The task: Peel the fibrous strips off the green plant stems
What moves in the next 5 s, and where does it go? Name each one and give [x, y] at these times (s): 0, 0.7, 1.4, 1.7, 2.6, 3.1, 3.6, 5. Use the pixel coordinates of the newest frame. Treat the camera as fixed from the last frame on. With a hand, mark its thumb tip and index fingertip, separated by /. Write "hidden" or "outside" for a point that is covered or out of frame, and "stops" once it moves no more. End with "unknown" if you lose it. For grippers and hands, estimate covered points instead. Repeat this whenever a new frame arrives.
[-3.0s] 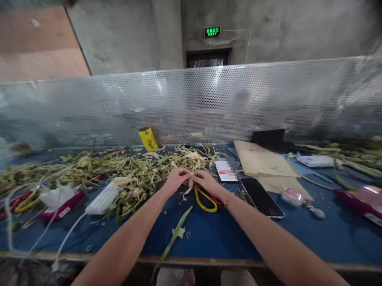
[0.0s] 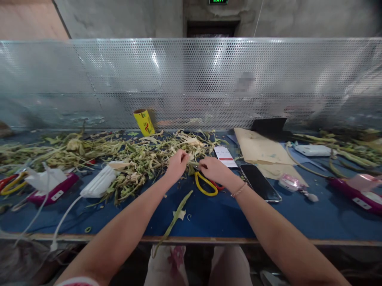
scissors with yellow and red handles: [205, 181] [213, 179] [225, 170] stops
short pale green stem piece: [187, 158] [176, 153] [178, 156] [183, 161] [184, 161] stops
left hand: [188, 156]/[186, 160] [177, 152]/[177, 156] [179, 153]/[178, 156] [181, 158]/[183, 158] [184, 162]/[188, 158] stops
right hand: [201, 167]/[203, 172] [215, 182]/[210, 174] [219, 177]/[212, 166] [219, 174]/[210, 164] [220, 174]/[211, 166] [221, 175]/[210, 166] [220, 175]/[211, 166] [223, 171]/[212, 164]

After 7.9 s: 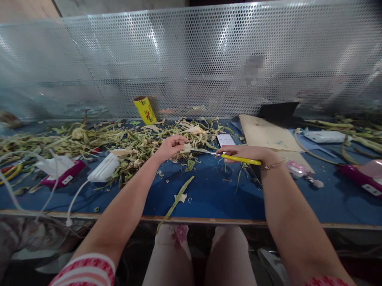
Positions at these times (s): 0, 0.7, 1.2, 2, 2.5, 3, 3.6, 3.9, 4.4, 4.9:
scissors with yellow and red handles: [228, 156] [227, 156] [228, 156] [228, 156] [213, 163] [219, 162] stops
short pale green stem piece: [187, 147] [188, 148] [188, 147] [186, 145] [186, 137] [193, 145] [191, 148] [189, 148] [196, 150] [192, 151]
left hand: [186, 147]/[189, 143] [187, 146]/[190, 143] [187, 146]/[190, 143] [185, 144]/[187, 141] [188, 138]/[185, 138] [199, 148]/[190, 146] [191, 144]/[189, 147] [186, 139]/[184, 143] [194, 143]/[192, 139] [191, 141]/[186, 139]
right hand: [223, 162]/[212, 154] [223, 162]/[212, 153] [223, 161]/[214, 154] [223, 161]/[216, 156] [206, 158]/[209, 160] [195, 143]/[195, 145] [193, 147]/[191, 150] [195, 147]/[195, 149] [193, 145]/[195, 148] [194, 149]/[194, 150]

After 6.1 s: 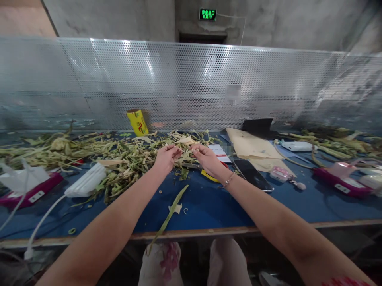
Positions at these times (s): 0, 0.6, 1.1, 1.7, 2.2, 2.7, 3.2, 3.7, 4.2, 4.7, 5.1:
short pale green stem piece: [186, 153] [194, 152] [192, 154] [188, 154] [182, 155] [182, 154] [183, 151] [186, 156] [192, 155] [177, 149] [175, 144]
left hand: [179, 148]/[175, 146] [198, 156]/[192, 154] [193, 151]/[190, 154] [189, 149]/[187, 153] [183, 151]/[184, 152] [184, 152]/[183, 154] [184, 150]/[182, 154] [187, 151]/[184, 157] [194, 157]/[191, 155] [181, 147]/[177, 151] [177, 147]/[177, 152]
right hand: [192, 151]/[191, 151] [194, 147]/[194, 146] [191, 153]/[191, 153] [188, 152]/[189, 152] [180, 155]/[182, 159] [183, 154]/[185, 159] [184, 153]/[184, 157] [188, 158]/[187, 160] [194, 153]/[194, 155] [188, 172]/[187, 164] [192, 168]/[189, 165]

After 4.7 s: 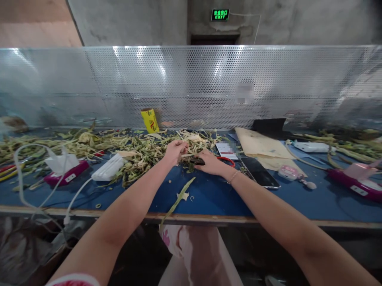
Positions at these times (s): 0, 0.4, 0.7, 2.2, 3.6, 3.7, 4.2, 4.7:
short pale green stem piece: [186, 144] [184, 139] [184, 138] [186, 144] [177, 137] [178, 138] [183, 150] [186, 145]
left hand: [190, 142]/[186, 146] [186, 142]/[186, 147] [186, 142]/[186, 146] [187, 147]/[185, 148] [176, 141]/[176, 141] unknown

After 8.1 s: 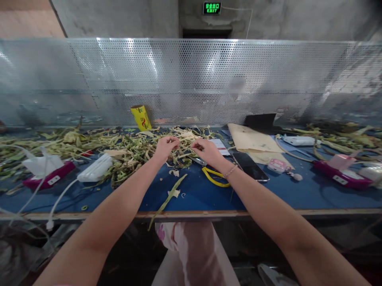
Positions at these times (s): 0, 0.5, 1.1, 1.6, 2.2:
short pale green stem piece: [180, 142] [190, 144] [191, 147] [191, 145] [191, 144]
left hand: [182, 140]/[179, 142] [190, 143]/[188, 148] [190, 148]/[184, 147] [190, 146]/[184, 145] [191, 145]/[184, 146]

